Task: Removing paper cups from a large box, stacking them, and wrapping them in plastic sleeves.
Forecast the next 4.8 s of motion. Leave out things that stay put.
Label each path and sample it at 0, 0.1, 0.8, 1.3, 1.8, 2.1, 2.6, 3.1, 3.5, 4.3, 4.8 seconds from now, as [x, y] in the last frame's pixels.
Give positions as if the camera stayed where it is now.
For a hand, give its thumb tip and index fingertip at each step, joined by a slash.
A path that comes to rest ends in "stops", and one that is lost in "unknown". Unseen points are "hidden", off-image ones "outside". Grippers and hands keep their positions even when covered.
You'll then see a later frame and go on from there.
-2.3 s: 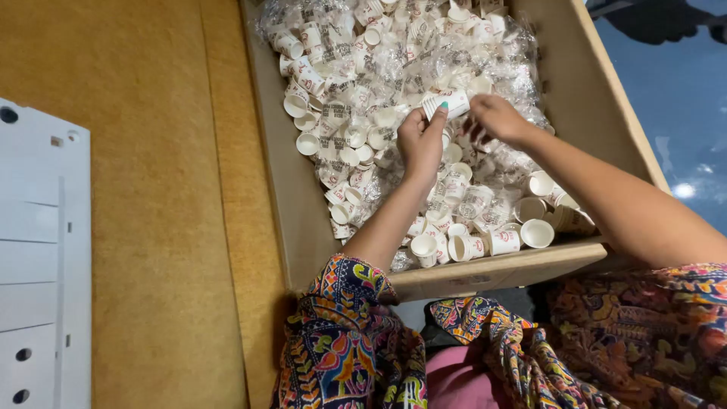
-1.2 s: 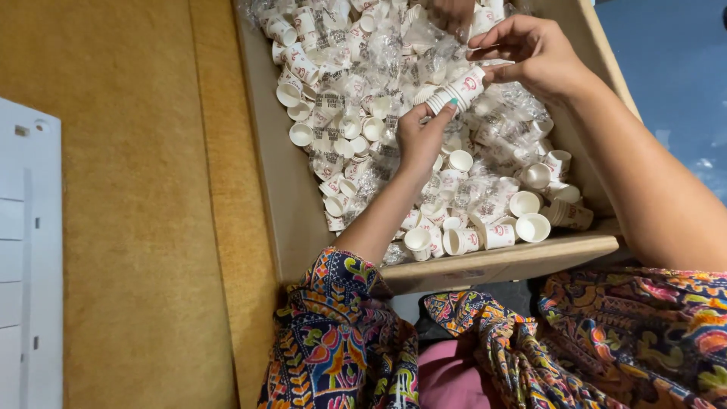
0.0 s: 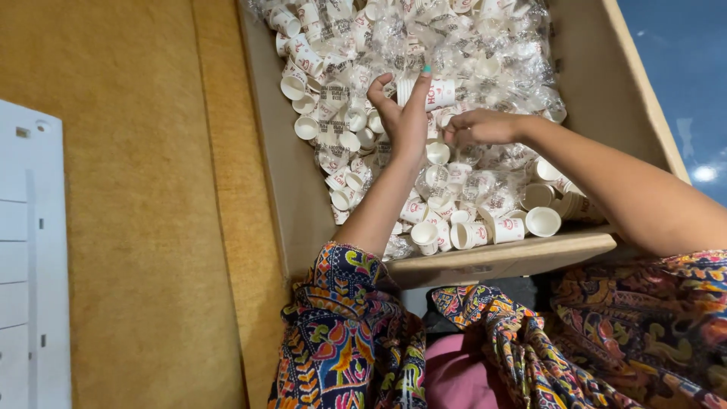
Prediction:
stack of nested paper cups: [426, 93] [427, 94] [424, 80] [431, 93] [433, 94] [429, 92] [445, 103] [457, 93] [446, 83] [456, 90] [493, 116]
few nested white paper cups: hidden hidden hidden hidden hidden [474, 111] [479, 72] [470, 62] hidden hidden hidden
white paper cup: hidden hidden hidden hidden hidden hidden hidden hidden hidden [515, 70] [516, 90]
left hand: [425, 74]/[393, 76] [425, 74]/[393, 72] [395, 72]/[400, 74] [404, 83]/[405, 83] [407, 85]/[409, 85] [402, 82]/[404, 82] [429, 86]/[435, 84] [448, 78]/[461, 83] [437, 74]/[448, 87] [448, 83]/[451, 83] [481, 110]/[486, 115]
right hand: [447, 123]/[438, 133] [477, 157]/[458, 133] [458, 119]/[448, 106] [455, 129]/[447, 123] [477, 106]/[473, 99] [486, 79]/[482, 71] [475, 82]/[462, 65] [471, 64]/[451, 45] [480, 168]/[478, 125] [514, 37]/[502, 43] [490, 56]/[478, 63]

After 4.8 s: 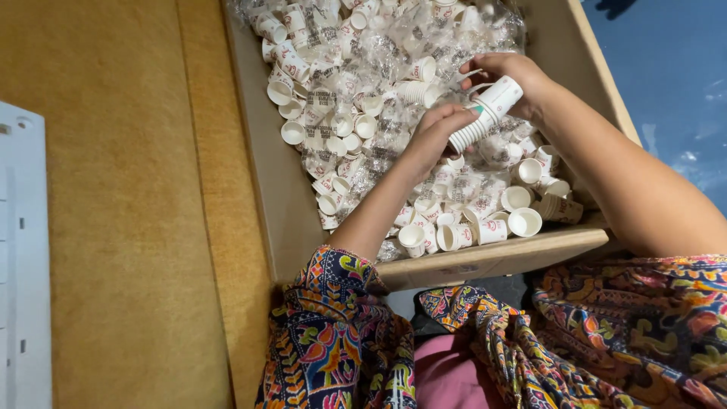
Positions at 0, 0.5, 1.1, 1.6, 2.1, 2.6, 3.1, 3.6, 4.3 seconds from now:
stack of nested paper cups: [482, 117] [461, 112] [450, 102] [450, 105] [446, 102] [456, 107] [446, 101] [448, 106] [447, 99]
white paper cup: hidden hidden hidden hidden hidden [498, 33] [449, 66] hidden hidden
left hand: [470, 111]/[475, 116] [462, 103]/[459, 107] [438, 89]/[450, 100] [442, 87]/[452, 99] [440, 82]/[449, 97] [453, 89]/[461, 100] [444, 80]/[446, 80] [442, 85]/[449, 93] [444, 79]/[450, 89]
right hand: [478, 59]/[466, 65] [458, 105]/[452, 106] [459, 123]/[458, 111] [471, 69]/[453, 55] [464, 141]/[460, 138] [483, 57]/[491, 24] [455, 71]/[425, 67] [458, 111]/[464, 98] [490, 70]/[479, 64]

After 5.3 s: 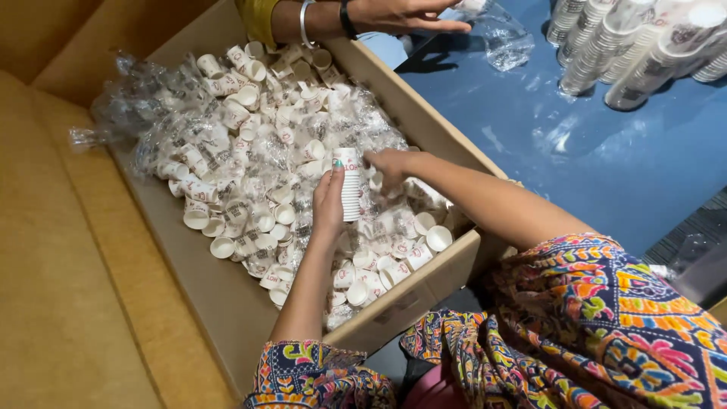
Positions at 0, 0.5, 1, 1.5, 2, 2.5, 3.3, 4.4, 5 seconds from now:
right hand: [385, 197]/[368, 170] [376, 179]/[338, 152] [371, 176]/[332, 140] [421, 202]/[422, 193] [360, 155]/[349, 147] [348, 135]/[350, 125] [414, 166]/[409, 161] [378, 164]/[375, 138] [343, 149]/[339, 154]

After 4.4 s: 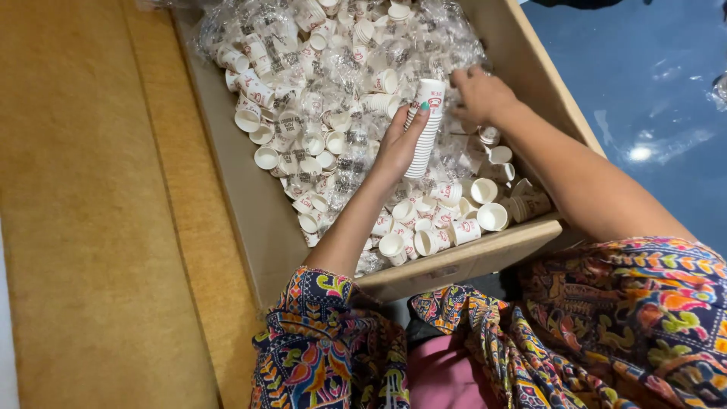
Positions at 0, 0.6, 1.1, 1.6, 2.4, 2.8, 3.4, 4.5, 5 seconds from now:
right hand: [453, 112]/[461, 81] [433, 81]/[425, 85] [474, 161]/[466, 120] [470, 159]/[454, 124] [431, 73]/[425, 82] [484, 159]/[482, 119] [486, 152]/[485, 138] [439, 59]/[421, 74] [439, 161]/[434, 127]

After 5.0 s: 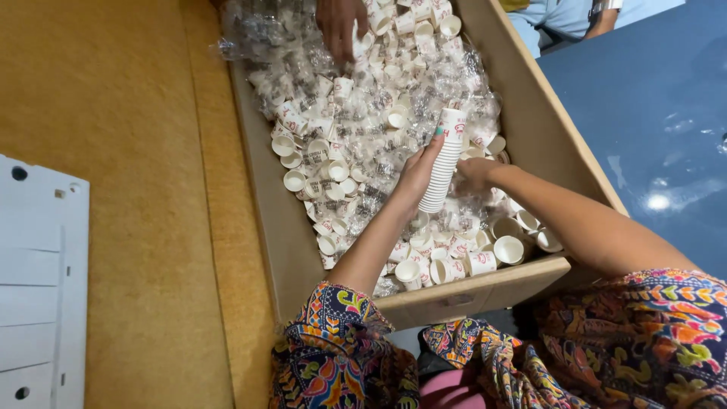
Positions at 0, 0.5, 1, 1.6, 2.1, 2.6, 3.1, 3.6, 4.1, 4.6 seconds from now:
stack of nested paper cups: [443, 160] [440, 159] [438, 165] [435, 153] [438, 156] [439, 149] [433, 149] [429, 150] [436, 144] [435, 148]
white paper cup: hidden [478, 83] [441, 122] hidden hidden hidden hidden hidden hidden hidden
few nested white paper cups: hidden hidden hidden hidden hidden hidden hidden hidden [439, 104] [463, 63]
left hand: [438, 138]/[452, 153] [435, 136]/[447, 148] [437, 137]/[450, 156] [420, 125]/[449, 140] [424, 129]/[454, 145] [419, 128]/[450, 140] [422, 131]/[441, 137] [422, 130]/[430, 136] [421, 124]/[445, 138] [423, 126]/[444, 136]
right hand: [458, 193]/[455, 161] [469, 94]/[480, 88] [450, 115]/[443, 115] [462, 138]/[434, 110] [466, 107]/[468, 99] [472, 99]/[475, 89] [446, 141]/[439, 115] [439, 137]/[453, 141] [458, 119]/[461, 121] [483, 81]/[490, 82]

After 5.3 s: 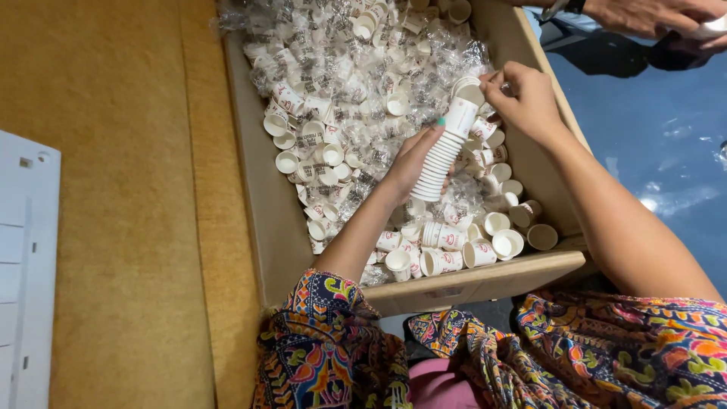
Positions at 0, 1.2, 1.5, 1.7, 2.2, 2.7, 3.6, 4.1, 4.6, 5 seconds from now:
stack of nested paper cups: [444, 150] [436, 149] [433, 143] [388, 119] [406, 127] [429, 138] [449, 150] [440, 143] [438, 146] [446, 152]
clear plastic sleeve: hidden hidden [480, 123] [482, 105] [479, 87] hidden hidden hidden hidden hidden
white paper cup: hidden hidden hidden hidden hidden [460, 129] [466, 95] [445, 106] hidden hidden
left hand: [438, 124]/[452, 141] [431, 119]/[447, 137] [424, 114]/[439, 122] [370, 93]/[399, 108] [393, 101]/[416, 114] [421, 110]/[441, 131] [445, 121]/[458, 140] [432, 115]/[442, 123] [433, 121]/[444, 133] [446, 127]/[455, 141]
right hand: [484, 87]/[494, 94] [470, 131]/[475, 128] [464, 143]/[469, 143] [510, 114]/[510, 118] [485, 98]/[494, 73] [455, 148]/[456, 134] [470, 92]/[479, 84] [490, 101]/[474, 91] [478, 145]/[471, 117] [476, 75]/[463, 79]

